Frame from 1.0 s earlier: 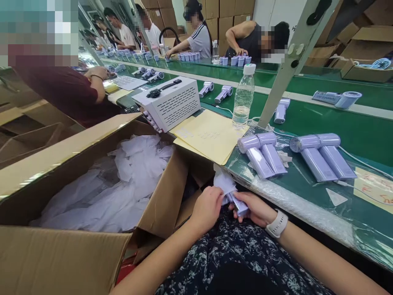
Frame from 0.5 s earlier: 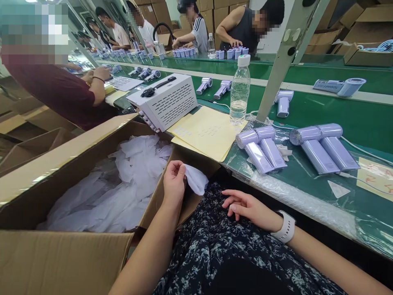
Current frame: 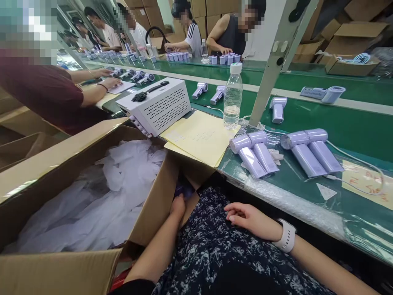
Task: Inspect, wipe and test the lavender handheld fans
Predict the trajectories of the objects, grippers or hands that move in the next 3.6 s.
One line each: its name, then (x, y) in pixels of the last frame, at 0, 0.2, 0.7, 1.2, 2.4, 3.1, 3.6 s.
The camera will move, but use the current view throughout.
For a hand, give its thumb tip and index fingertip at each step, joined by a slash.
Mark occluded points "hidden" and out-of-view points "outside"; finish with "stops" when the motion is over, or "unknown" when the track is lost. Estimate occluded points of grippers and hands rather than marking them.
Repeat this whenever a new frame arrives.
lavender handheld fan: (302, 152) (302, 152) (299, 149) (255, 185) (234, 169) (220, 158) (239, 179)
lavender handheld fan: (323, 150) (323, 150) (321, 142) (283, 171) (266, 160) (246, 146) (269, 175)
small white wiping cloth: (276, 156) (276, 156) (276, 156) (276, 156) (276, 156) (276, 156) (291, 138)
white charging cable: (359, 162) (359, 162) (359, 162) (359, 162) (342, 174) (392, 158) (392, 158)
left hand: (190, 199)/(187, 195) (196, 198)/(193, 196) (229, 205)/(234, 207) (240, 173)/(259, 181) (209, 155)/(244, 172) (202, 159)/(232, 164) (219, 165)/(248, 186)
right hand: (227, 220)/(221, 214) (257, 199)/(248, 193) (293, 162)/(302, 154) (330, 172)/(321, 176) (269, 204)/(265, 219) (302, 184)/(298, 190) (297, 142)/(286, 143)

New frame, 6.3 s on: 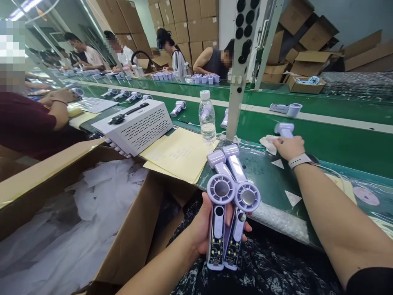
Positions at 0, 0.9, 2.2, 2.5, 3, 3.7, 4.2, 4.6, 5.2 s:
lavender handheld fan: (219, 217) (249, 217) (220, 199) (219, 198) (223, 201) (225, 205) (230, 211) (230, 210) (238, 210)
lavender handheld fan: (240, 221) (258, 183) (258, 208) (259, 209) (259, 208) (259, 212) (261, 217) (264, 216) (281, 219)
lavender handheld fan: (285, 131) (264, 170) stops
left hand: (204, 191)/(228, 225) (238, 228)/(236, 206) (234, 216)/(229, 195) (229, 204)/(226, 194) (230, 209)/(229, 200) (219, 195)/(221, 198) (222, 203)/(222, 201) (239, 228)/(238, 201) (240, 224)/(243, 199)
right hand: (271, 142)/(276, 139) (254, 228)/(241, 194) (255, 220)/(244, 201) (257, 210)/(247, 209) (257, 209)/(247, 207) (266, 198)/(245, 205) (266, 201)/(251, 201) (267, 199)/(255, 211) (289, 206)/(272, 201)

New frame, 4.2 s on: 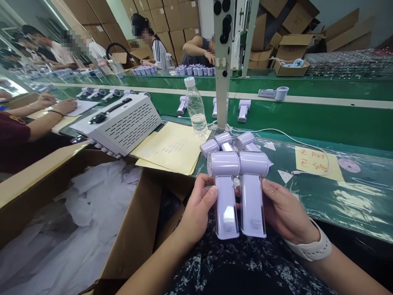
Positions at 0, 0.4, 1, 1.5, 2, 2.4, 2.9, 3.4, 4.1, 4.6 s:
lavender handheld fan: (225, 193) (224, 191) (232, 190) (235, 191) (235, 188) (222, 208) (212, 209) (197, 209) (273, 188) (317, 176)
lavender handheld fan: (253, 192) (256, 191) (272, 191) (266, 191) (266, 189) (265, 217) (303, 212) (345, 205) outside outside
left hand: (217, 186)/(216, 184) (233, 204)/(232, 182) (235, 201)/(236, 180) (231, 202)/(234, 181) (233, 203)/(234, 177) (222, 194)/(226, 191) unknown
right hand: (258, 178)/(244, 181) (259, 177)/(248, 189) (279, 179)/(264, 178) (264, 174)/(256, 164) (271, 178)/(260, 166) (249, 225)/(248, 186) unknown

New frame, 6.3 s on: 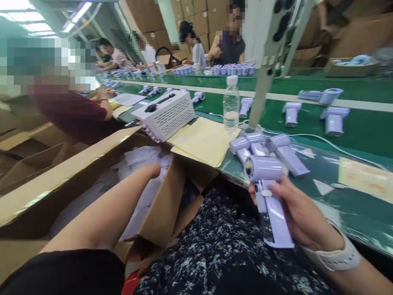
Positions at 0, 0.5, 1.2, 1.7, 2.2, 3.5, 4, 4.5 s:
lavender handheld fan: (270, 197) (282, 196) (298, 201) (255, 178) (261, 182) (192, 192) hidden hidden
lavender handheld fan: (335, 120) (335, 120) (335, 120) (335, 120) (335, 120) (335, 120) (371, 118) (324, 111)
lavender handheld fan: (292, 112) (292, 112) (292, 112) (292, 112) (292, 112) (292, 112) (292, 112) (383, 83)
white protective sleeve: hidden hidden (220, 164) (220, 159) (230, 162) (187, 187) hidden hidden
right hand: (265, 180)/(256, 166) (285, 182)/(276, 159) (292, 187)/(289, 170) (257, 193)/(258, 181) (257, 186)/(255, 185) (248, 217)/(239, 204) (364, 125)/(367, 125) (321, 118)/(328, 118)

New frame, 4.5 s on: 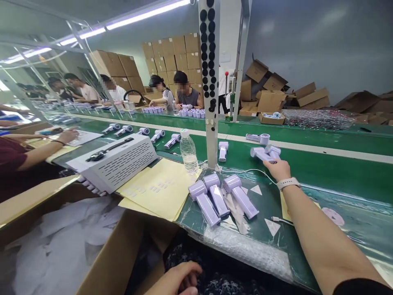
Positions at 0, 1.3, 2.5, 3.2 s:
lavender handheld fan: (262, 155) (161, 252) (172, 247) (170, 260)
lavender handheld fan: (274, 152) (186, 232) (203, 216) (206, 198)
white charging cable: (267, 175) (276, 192) (260, 217) (274, 184)
left hand: (193, 290)/(202, 274) (146, 225)/(185, 229) (163, 228)/(197, 232) (174, 258)/(208, 238)
right hand: (262, 159)/(267, 159) (272, 237)/(279, 242) (208, 277)/outside (211, 253)/(214, 243)

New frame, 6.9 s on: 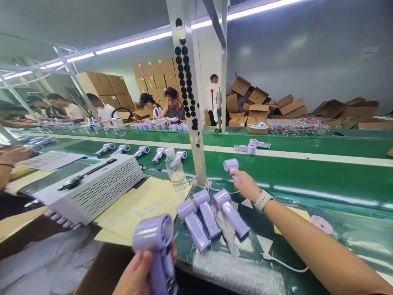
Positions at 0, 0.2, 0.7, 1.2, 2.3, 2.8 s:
lavender handheld fan: (157, 250) (199, 241) (185, 251) (175, 264) (179, 260) (147, 253)
lavender handheld fan: (233, 170) (219, 194) (206, 237) (197, 246) (195, 242) (167, 237)
white charging cable: (289, 266) (289, 266) (278, 226) (252, 248) (246, 246) (270, 217)
left hand: (160, 241)/(173, 232) (183, 240)/(202, 219) (162, 241)/(195, 242) (146, 268)/(188, 260) (153, 274)/(194, 260) (124, 259)/(166, 252)
right hand: (232, 181)/(229, 176) (227, 222)/(212, 210) (255, 265)/(258, 273) (217, 293)/outside outside (243, 247)/(239, 245)

